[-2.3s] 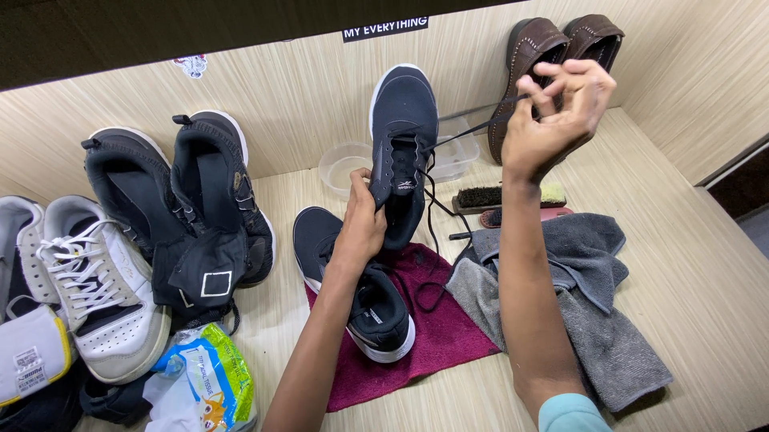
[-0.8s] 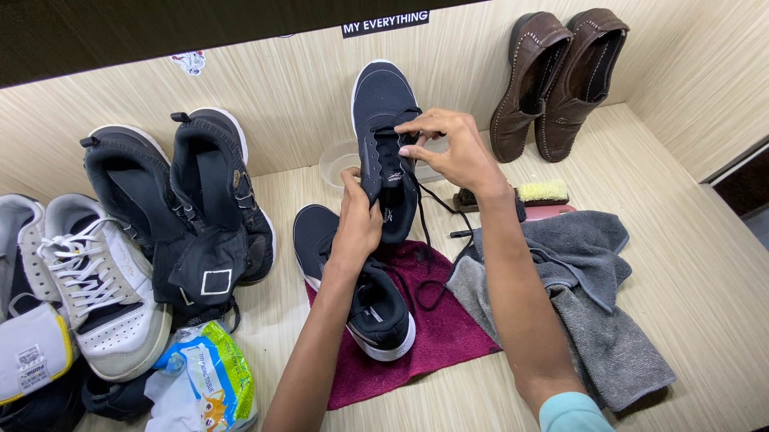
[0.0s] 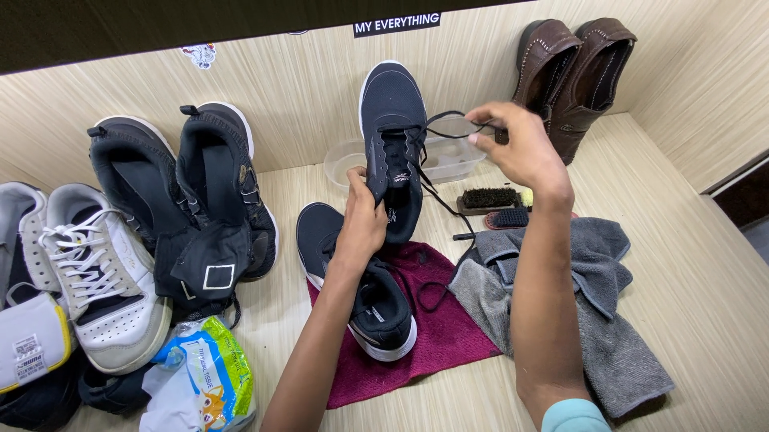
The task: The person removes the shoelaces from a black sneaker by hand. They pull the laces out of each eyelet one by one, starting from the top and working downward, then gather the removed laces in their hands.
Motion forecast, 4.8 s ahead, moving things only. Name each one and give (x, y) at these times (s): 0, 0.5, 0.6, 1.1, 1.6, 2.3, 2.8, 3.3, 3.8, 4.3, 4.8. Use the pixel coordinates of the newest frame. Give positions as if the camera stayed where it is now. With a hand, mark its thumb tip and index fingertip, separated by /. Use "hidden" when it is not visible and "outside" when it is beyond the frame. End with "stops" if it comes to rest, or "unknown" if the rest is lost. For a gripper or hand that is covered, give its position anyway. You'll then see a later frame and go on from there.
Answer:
black sneaker with white sole: (393, 150) (394, 150) (395, 150) (398, 149) (392, 149) (408, 154) (396, 149) (395, 150) stops
black shoelace: (430, 162) (430, 179) (432, 177) (429, 163) (438, 201) (439, 210) (421, 185) (426, 202) (429, 208) (432, 199) (428, 192)
left hand: (375, 200)/(370, 174) (376, 201)/(372, 176) (376, 202)/(372, 175) (374, 204)/(373, 178) (374, 199)/(368, 175) (380, 208)/(381, 176) (377, 198)/(370, 169) (381, 193)/(367, 163) (383, 194)/(364, 157) (380, 211)/(361, 165) (382, 215)/(359, 169)
right hand: (471, 140)/(468, 123) (416, 149)/(410, 137) (420, 145)/(414, 137) (462, 124)/(470, 127) (464, 173)/(457, 163) (406, 122)/(407, 128) (410, 272)/(389, 286) (401, 139)/(397, 130) (403, 141)/(408, 138) (400, 140)/(406, 144) (422, 100)/(422, 121)

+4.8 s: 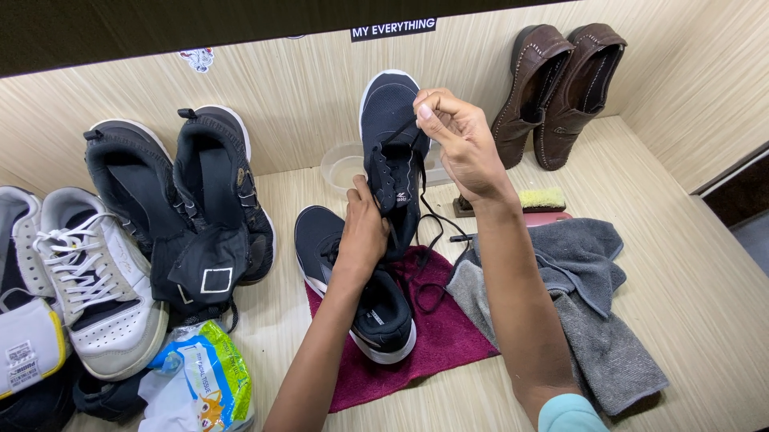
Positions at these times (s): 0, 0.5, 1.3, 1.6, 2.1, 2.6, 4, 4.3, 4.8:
black shoelace: (425, 198) (418, 176) (417, 214) (419, 221) (418, 208) (418, 219) (397, 229) (395, 229) (417, 229)
right hand: (418, 108)/(418, 128) (456, 128)/(447, 132) (387, 146)/(390, 138) (384, 146)/(384, 144) (399, 173)/(408, 160) (393, 159)/(394, 185) (385, 163)/(380, 168) (386, 163)/(378, 170) (403, 183)/(396, 184)

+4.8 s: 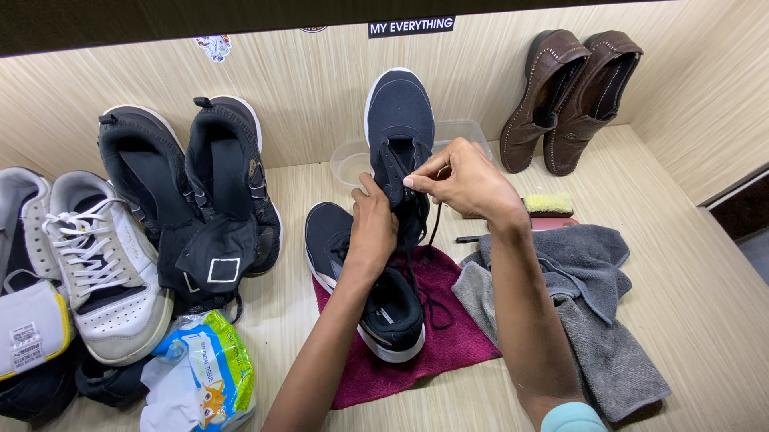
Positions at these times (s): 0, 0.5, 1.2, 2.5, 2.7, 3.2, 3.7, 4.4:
black shoelace: (428, 234) (420, 249) (417, 254) (416, 253) (416, 257) (427, 268) (423, 244) (346, 190)
left hand: (388, 217)/(366, 179) (389, 218)/(364, 179) (387, 212)/(368, 184) (384, 214)/(365, 185) (382, 214)/(363, 183) (381, 212)/(365, 184) (385, 213)/(370, 184) (398, 210)/(384, 197)
right hand: (417, 187)/(409, 189) (411, 240)/(404, 243) (398, 171)/(397, 180) (410, 243)/(412, 248) (404, 248)/(408, 252) (435, 264)/(437, 269) (399, 179)/(388, 176) (330, 212)/(316, 208)

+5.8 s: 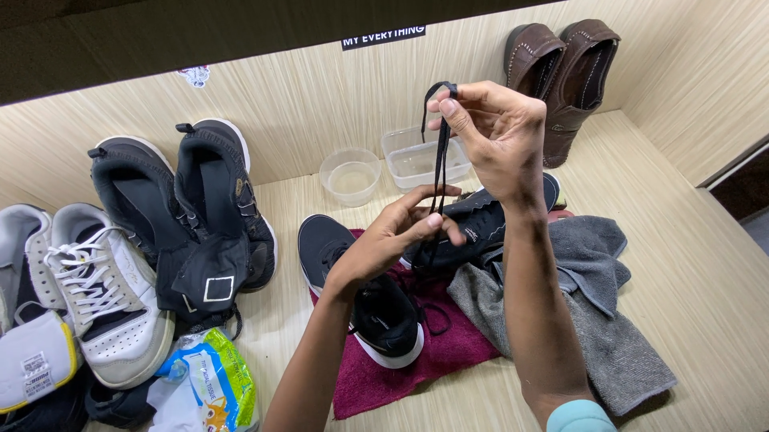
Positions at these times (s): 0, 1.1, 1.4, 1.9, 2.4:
black shoelace: (441, 162) (350, 176) (401, 160) (380, 187) (389, 193)
left hand: (442, 215)/(463, 184) (248, 166)/(270, 189) (344, 179)/(278, 128) (404, 184)/(406, 174) (364, 172)/(392, 192)
right hand: (437, 96)/(436, 91) (389, 176)/(408, 203) (409, 131)/(393, 155) (375, 173)/(370, 160) (394, 178)/(371, 136)

